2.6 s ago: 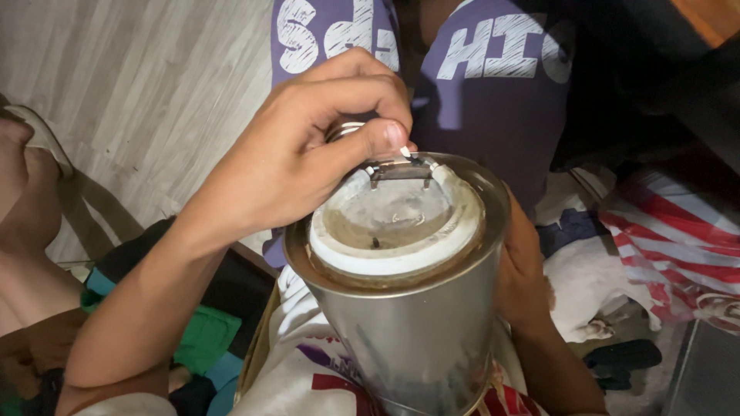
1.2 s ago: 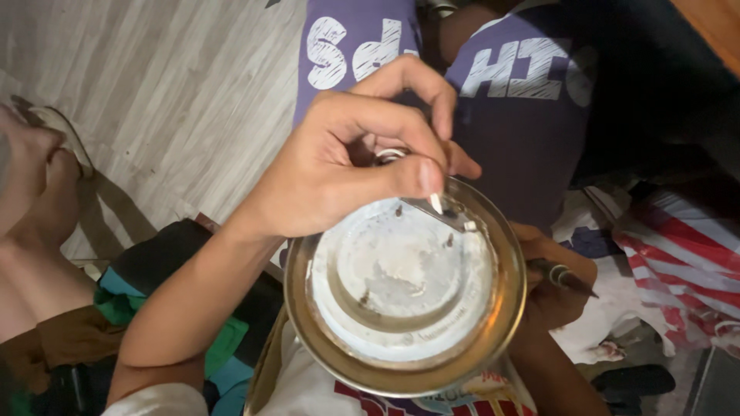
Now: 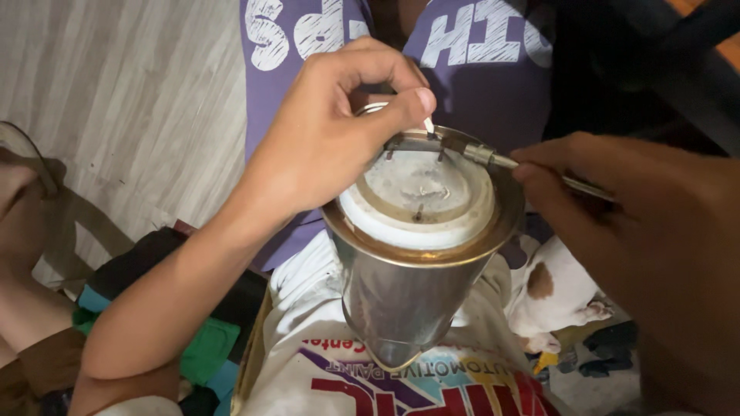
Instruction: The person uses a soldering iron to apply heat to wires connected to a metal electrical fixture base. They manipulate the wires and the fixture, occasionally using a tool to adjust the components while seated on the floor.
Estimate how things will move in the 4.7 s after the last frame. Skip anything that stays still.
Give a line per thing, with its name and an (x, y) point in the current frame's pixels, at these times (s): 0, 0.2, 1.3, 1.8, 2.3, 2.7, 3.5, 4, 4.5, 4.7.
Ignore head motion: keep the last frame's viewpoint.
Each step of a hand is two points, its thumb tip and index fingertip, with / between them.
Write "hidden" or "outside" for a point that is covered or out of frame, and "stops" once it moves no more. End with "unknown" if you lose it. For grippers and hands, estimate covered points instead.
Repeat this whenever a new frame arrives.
steel kettle body with heating base and white wires: (416, 231) (418, 231) (427, 226) (425, 220) (433, 217) (434, 219) (430, 218) (441, 217) (434, 214) (435, 215)
soldering iron: (543, 176) (540, 170) (494, 147) (491, 144) (501, 149) (495, 150) (487, 161) (493, 161) (492, 150) (491, 150)
left hand: (428, 101)/(425, 108) (429, 106)/(424, 115) (436, 115)/(429, 126) (431, 108)/(424, 119) (445, 111)/(439, 121) (441, 117)/(435, 126) (427, 114)/(425, 128) (443, 113)/(431, 135) (434, 111)/(428, 125) (435, 109)/(433, 120)
right hand: (521, 174)/(525, 157) (514, 169)/(522, 160) (523, 169)/(535, 168) (515, 184)/(525, 147) (528, 165)/(536, 157) (522, 158)/(532, 164) (509, 181)/(530, 189) (515, 180)/(538, 194) (519, 175)/(534, 190) (523, 166)/(524, 169)

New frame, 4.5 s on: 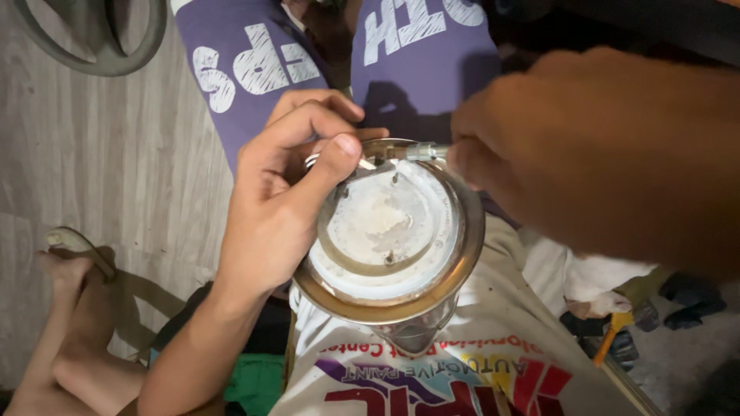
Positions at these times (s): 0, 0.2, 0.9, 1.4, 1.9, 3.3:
steel kettle body with heating base and white wires: (390, 238) (388, 240) (386, 248) (389, 251) (381, 246) (374, 250)
left hand: (355, 141)/(358, 153) (352, 141)/(359, 149) (351, 145)/(359, 155) (355, 151)/(365, 165) (348, 145)/(355, 171) (329, 142)/(338, 153)
right hand: (469, 170)/(496, 177) (472, 159)/(482, 156) (473, 153)/(487, 149) (474, 159)/(494, 163) (471, 168)/(481, 145) (463, 158)/(472, 136)

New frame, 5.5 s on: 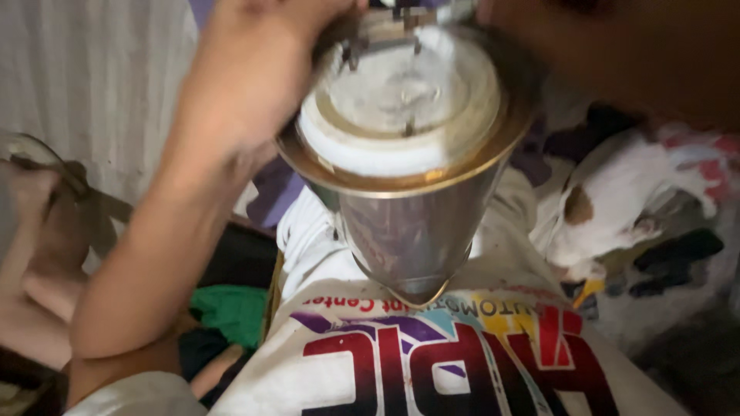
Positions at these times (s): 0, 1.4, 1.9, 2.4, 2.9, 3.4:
steel kettle body with heating base and white wires: (407, 144) (384, 58) (381, 63) (371, 46) (393, 25) (387, 28)
soldering iron: (465, 12) outside outside outside outside outside
left hand: outside/(356, 10) outside outside outside/(258, 28) outside/(285, 45) outside/(268, 55)
right hand: (479, 34)/(492, 31) outside outside outside outside outside

